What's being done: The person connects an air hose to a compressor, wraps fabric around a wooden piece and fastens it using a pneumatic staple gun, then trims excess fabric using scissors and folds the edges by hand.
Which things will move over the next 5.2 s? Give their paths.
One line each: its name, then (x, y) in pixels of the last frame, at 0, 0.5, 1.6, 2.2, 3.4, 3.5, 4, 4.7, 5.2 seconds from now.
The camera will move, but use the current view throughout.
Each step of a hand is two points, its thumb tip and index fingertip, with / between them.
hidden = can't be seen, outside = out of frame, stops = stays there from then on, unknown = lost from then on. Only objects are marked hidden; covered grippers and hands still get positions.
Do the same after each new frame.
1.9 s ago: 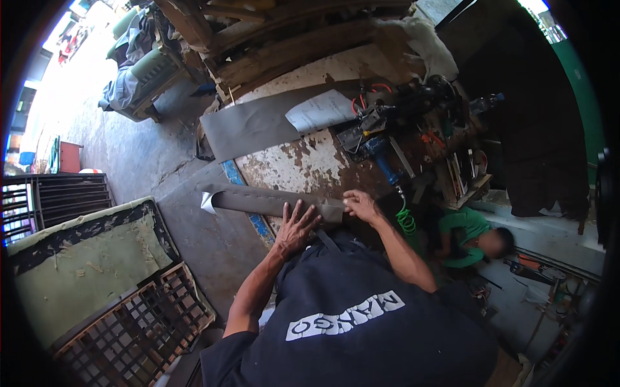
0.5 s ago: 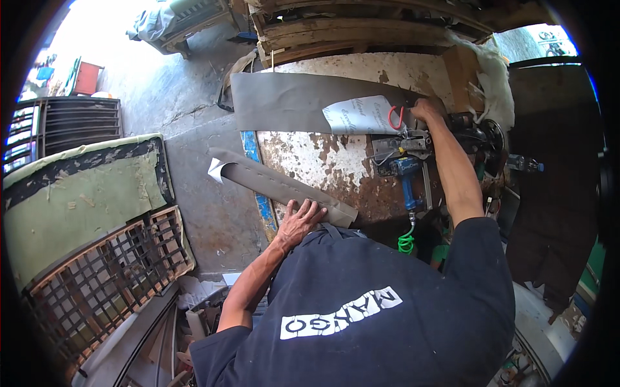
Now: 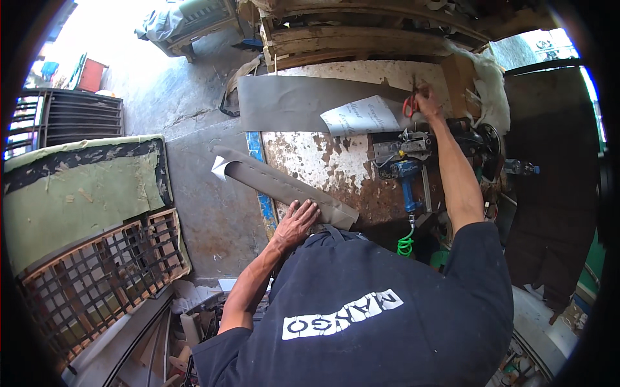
orange-handled scissors: (412, 101) (412, 139) (337, 240) (343, 230) (349, 215) (347, 215) (336, 232) (311, 227) (305, 255)
left hand: (308, 223)/(321, 209) (311, 221)/(323, 208) (313, 217)/(326, 205) (311, 219)/(325, 206) (316, 215)/(325, 205) (316, 213)/(325, 204) (305, 202)/(320, 194) (302, 203)/(319, 200) (323, 208)/(331, 205)
right hand: (415, 92)/(418, 86) (406, 133)/(410, 112) (338, 228)/(330, 242) (338, 228)/(342, 235) (347, 222)/(357, 207) (345, 221)/(355, 206) (330, 231)/(344, 229) (313, 220)/(317, 227) (304, 248)/(304, 260)

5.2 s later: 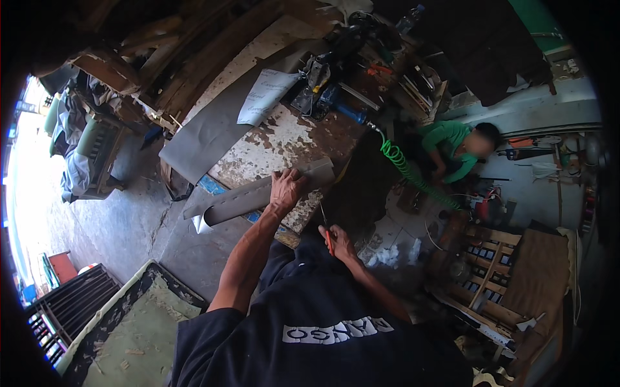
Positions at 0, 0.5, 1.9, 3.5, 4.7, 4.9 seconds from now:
wooden piece wrapped in grey fabric: (262, 193) (262, 193) (262, 194) (289, 184) (281, 189) (280, 188)
orange-handled scissors: (326, 232) (315, 216) (259, 214) (249, 229) (279, 222) (287, 220)
left hand: (301, 183)/(305, 176) (298, 182)/(296, 175) (223, 208)/(205, 213) (244, 195)/(236, 198) (254, 213)/(251, 205) (259, 214)/(255, 205)
right hand: (319, 226)/(330, 236) (314, 202)/(308, 218) (252, 221)/(266, 215) (249, 211)/(246, 232) (275, 217)/(281, 221) (282, 215)/(283, 221)

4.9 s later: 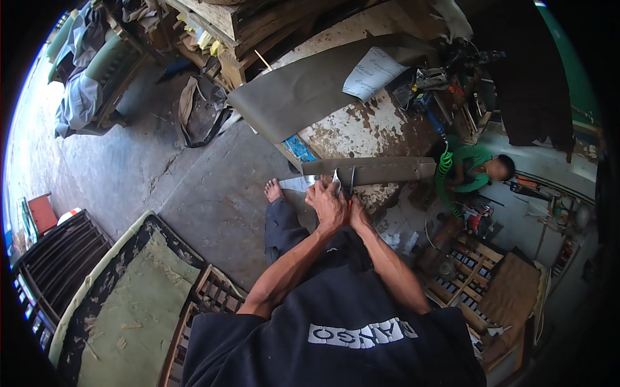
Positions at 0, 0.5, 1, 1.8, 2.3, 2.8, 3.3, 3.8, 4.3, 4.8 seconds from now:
wooden piece wrapped in grey fabric: (368, 170) (369, 170) (368, 169) (368, 165) (368, 163) (341, 164) (367, 165) (369, 165) stops
orange-handled scissors: (351, 198) (341, 217) (338, 214) (344, 198) (352, 180) (350, 171) (347, 196) (331, 200) (348, 217) (339, 211)
left hand: (339, 190)/(335, 180) (327, 176)/(317, 174) (326, 175)/(313, 174) (322, 172)/(309, 169) (312, 176)/(306, 173) (310, 176)/(304, 172) (315, 175)/(310, 172) (317, 174)/(311, 172) (330, 177)/(337, 170) (321, 176)/(327, 169)
right hand: (349, 193)/(343, 198) (341, 198)/(334, 220) (342, 192)/(332, 216) (334, 189)/(341, 204) (342, 181)/(355, 175) (349, 178)/(351, 159) (339, 193)/(353, 184) (325, 192)/(339, 193) (344, 203)/(348, 206) (338, 201)/(351, 202)

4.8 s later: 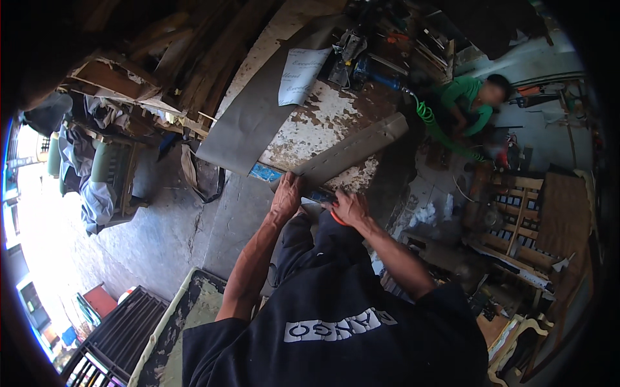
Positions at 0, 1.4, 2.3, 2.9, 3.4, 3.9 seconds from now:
orange-handled scissors: (331, 210) (311, 221) (305, 211) (334, 216) (311, 214) (357, 161)
left hand: (298, 186)/(301, 178) (288, 186)/(296, 177) (286, 186)/(290, 179) (295, 182)/(298, 174) (288, 181)/(286, 175) outside/(472, 385)
right hand: (325, 202)/(341, 197) (309, 202)/(301, 207) (301, 196)/(303, 214) (326, 205)/(330, 224) (306, 202)/(306, 214) (362, 158)/(365, 144)

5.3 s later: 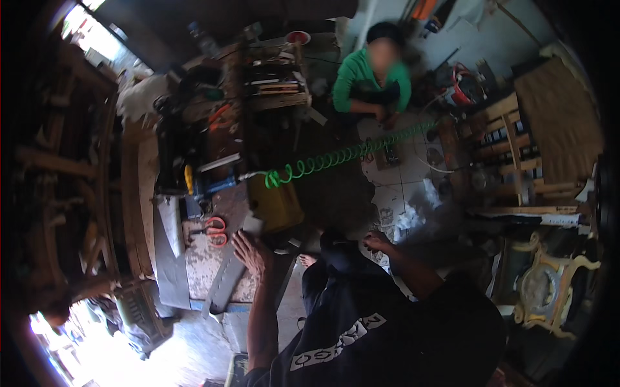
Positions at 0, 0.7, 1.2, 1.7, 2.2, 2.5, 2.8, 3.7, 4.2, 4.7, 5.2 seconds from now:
wooden piece wrapped in grey fabric: (230, 271) hidden hidden (231, 275) (198, 327) (192, 320) (183, 308) (188, 314) (192, 317) (183, 315) (218, 291)
orange-handled scissors with dark blades: hidden (364, 155) (365, 179) (350, 220) (233, 228) (222, 256) (208, 295) stops
left hand: (256, 238)/(239, 230) (249, 245)/(234, 235) (262, 267)/(239, 251) (259, 262)/(232, 242) (225, 332)/(173, 329) (218, 336)/(183, 311) (199, 315)/(176, 319) (202, 321)/(187, 327) (201, 320)/(190, 323) (187, 325)/(171, 330) (257, 279)/(249, 273)
right hand: (360, 236)/(361, 237) (353, 170)/(357, 166) (357, 182)/(365, 177) (355, 222)/(350, 212) (240, 225)/(228, 220) (196, 300)/(173, 290) (183, 302)/(162, 295) (186, 307)/(173, 310) (192, 310)/(175, 311) (189, 303)/(174, 295) (239, 256)/(226, 255)

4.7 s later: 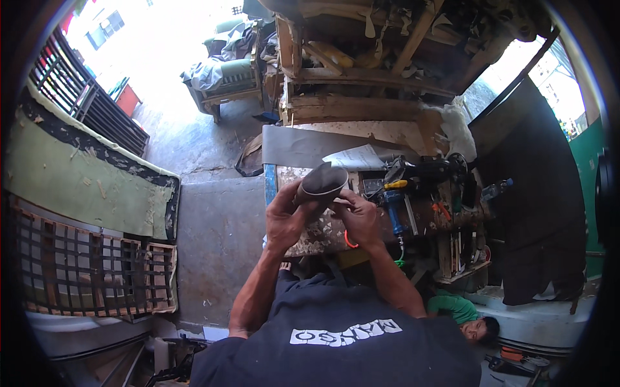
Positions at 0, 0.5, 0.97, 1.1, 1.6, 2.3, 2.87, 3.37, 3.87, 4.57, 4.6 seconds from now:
wooden piece wrapped in grey fabric: (316, 193) (296, 208) (291, 210) (291, 211) (292, 214) (291, 215) (292, 214) (293, 211) (290, 211) stops
orange-handled scissors with dark blades: (350, 238) (350, 238) (368, 210) (368, 209) (355, 273) (342, 267) (333, 242) (313, 237) (313, 241) (316, 295) (315, 298)
left hand: (312, 202)/(305, 180) (313, 251)/(320, 244) (315, 264)/(316, 262) (326, 263)/(329, 268) (321, 263)/(321, 269) (319, 265)/(320, 270) (318, 264)/(319, 270) (315, 268)/(317, 271) (303, 270)/(307, 271) (299, 282)/(300, 284) (301, 287)/(301, 289)
right hand: (330, 205)/(332, 184) (331, 231)/(331, 218) (367, 227)/(368, 213) (368, 226)/(368, 213) (348, 290)/(355, 290) (334, 280)/(333, 284) (342, 257)/(345, 260) (332, 248)/(335, 250) (326, 252)/(334, 250) (316, 306)/(324, 303) (314, 307)/(324, 304)

